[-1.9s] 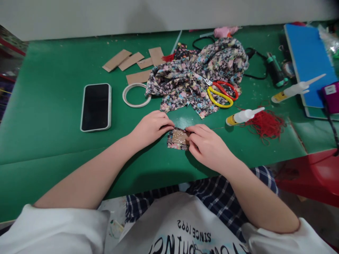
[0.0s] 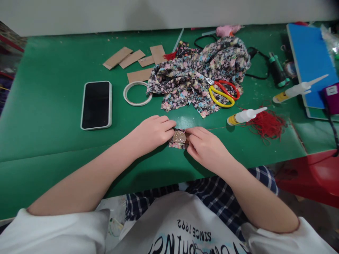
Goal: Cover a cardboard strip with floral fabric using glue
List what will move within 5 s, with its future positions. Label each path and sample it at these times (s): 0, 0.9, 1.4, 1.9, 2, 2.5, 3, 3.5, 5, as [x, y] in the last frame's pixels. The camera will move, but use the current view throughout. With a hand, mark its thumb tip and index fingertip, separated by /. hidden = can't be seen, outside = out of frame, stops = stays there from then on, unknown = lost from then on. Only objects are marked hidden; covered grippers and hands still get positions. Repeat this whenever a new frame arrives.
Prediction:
left hand: [172, 132]/[170, 133] [178, 142]/[170, 139] [181, 143]/[168, 140] [180, 145]/[167, 142] [181, 146]/[167, 142] [181, 146]/[168, 141] [181, 146]/[169, 140] [182, 146]/[170, 141] [177, 147]/[166, 141]

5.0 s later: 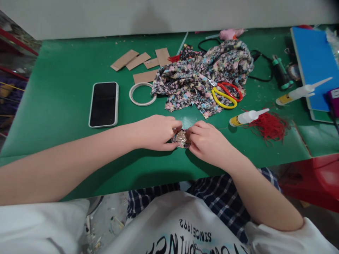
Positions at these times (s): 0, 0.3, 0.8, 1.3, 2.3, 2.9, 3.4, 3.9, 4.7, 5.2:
cardboard strip wrapped in floral fabric: [185, 139] [185, 139] [184, 139] [184, 138] [183, 139] [184, 139] [192, 141] [192, 139] [187, 137] [186, 137]
left hand: [180, 146]/[169, 140] [179, 145]/[169, 139] [180, 146]/[170, 140] [179, 146]/[169, 138] [177, 145]/[169, 139] [177, 145]/[169, 139] [178, 140]/[173, 138] [174, 129]/[175, 134] [173, 128]/[171, 128] [172, 129]/[170, 127]
right hand: [189, 143]/[191, 143] [189, 142]/[191, 143] [188, 142]/[192, 142] [189, 142]/[194, 143] [189, 142]/[193, 144] [191, 142]/[191, 145] [218, 136]/[209, 136] [223, 137]/[224, 128] [204, 139]/[196, 134] [202, 141]/[194, 135]

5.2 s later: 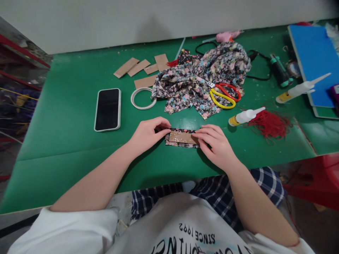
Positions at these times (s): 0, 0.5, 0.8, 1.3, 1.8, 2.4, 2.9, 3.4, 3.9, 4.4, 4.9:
cardboard strip wrapped in floral fabric: [185, 138] [186, 139] [186, 139] [187, 139] [191, 144] [191, 147] [193, 143] [194, 142] stops
left hand: [171, 131]/[169, 128] [163, 123]/[157, 127] [170, 131]/[172, 127] [164, 147]/[168, 144] [190, 171]/[192, 168] [178, 155]/[181, 150] [190, 167]/[195, 159] [182, 159]/[188, 150] [180, 152]/[184, 146] [183, 154]/[188, 148] [192, 154]/[196, 146]
right hand: [201, 141]/[192, 136] [209, 134]/[203, 129] [208, 134]/[203, 130] [207, 152]/[204, 149] [202, 148]/[197, 141] [200, 143]/[203, 143] [190, 128]/[191, 132] [199, 131]/[198, 131] [198, 129]/[198, 132] [199, 132]/[197, 125] [201, 130]/[196, 125]

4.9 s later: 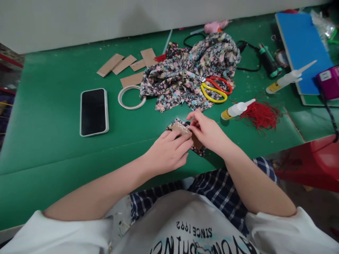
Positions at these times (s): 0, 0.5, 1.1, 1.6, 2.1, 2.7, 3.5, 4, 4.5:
left hand: [186, 152]/[190, 144] [183, 149]/[190, 142] [183, 149]/[190, 143] [182, 146]/[187, 141] [184, 148]/[188, 142] [185, 149]/[188, 143] stops
right hand: [193, 127]/[188, 122] [194, 125]/[189, 122] [197, 129]/[190, 124] [197, 129]/[190, 124] [195, 130]/[188, 126] [194, 132]/[187, 129] [196, 131]/[188, 125] [207, 128]/[199, 122] [202, 130]/[194, 125]

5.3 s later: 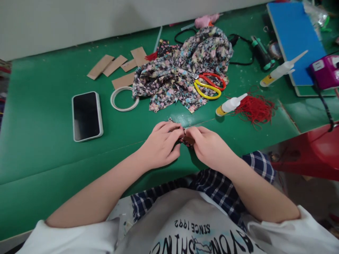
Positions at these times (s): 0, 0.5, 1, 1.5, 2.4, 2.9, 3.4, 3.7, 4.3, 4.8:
left hand: [179, 145]/[184, 137] [183, 151]/[188, 141] [182, 154]/[185, 144] [183, 155]/[186, 143] [185, 160]/[186, 144] [184, 161]/[185, 145] stops
right hand: [195, 140]/[186, 137] [193, 142]/[185, 138] [192, 125]/[183, 125] [186, 136]/[178, 131] [171, 119]/[174, 122] [169, 121]/[172, 125] [172, 114]/[172, 119] [169, 116]/[169, 122] [174, 119]/[174, 124] [174, 122]/[175, 129]

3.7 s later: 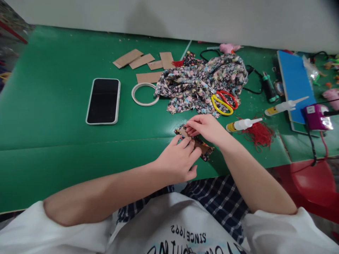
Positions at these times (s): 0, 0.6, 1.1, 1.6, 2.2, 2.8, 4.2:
left hand: [196, 165]/[197, 151] [196, 164]/[196, 152] [197, 165]/[197, 152] [196, 165]/[196, 152] [196, 166]/[196, 152] [195, 165]/[196, 152] [196, 153]/[199, 148]
right hand: [189, 121]/[188, 126] [192, 124]/[191, 129] [192, 128]/[190, 133] [190, 120]/[188, 126] [184, 118]/[183, 124] [192, 121]/[185, 121] [206, 144]/[198, 139]

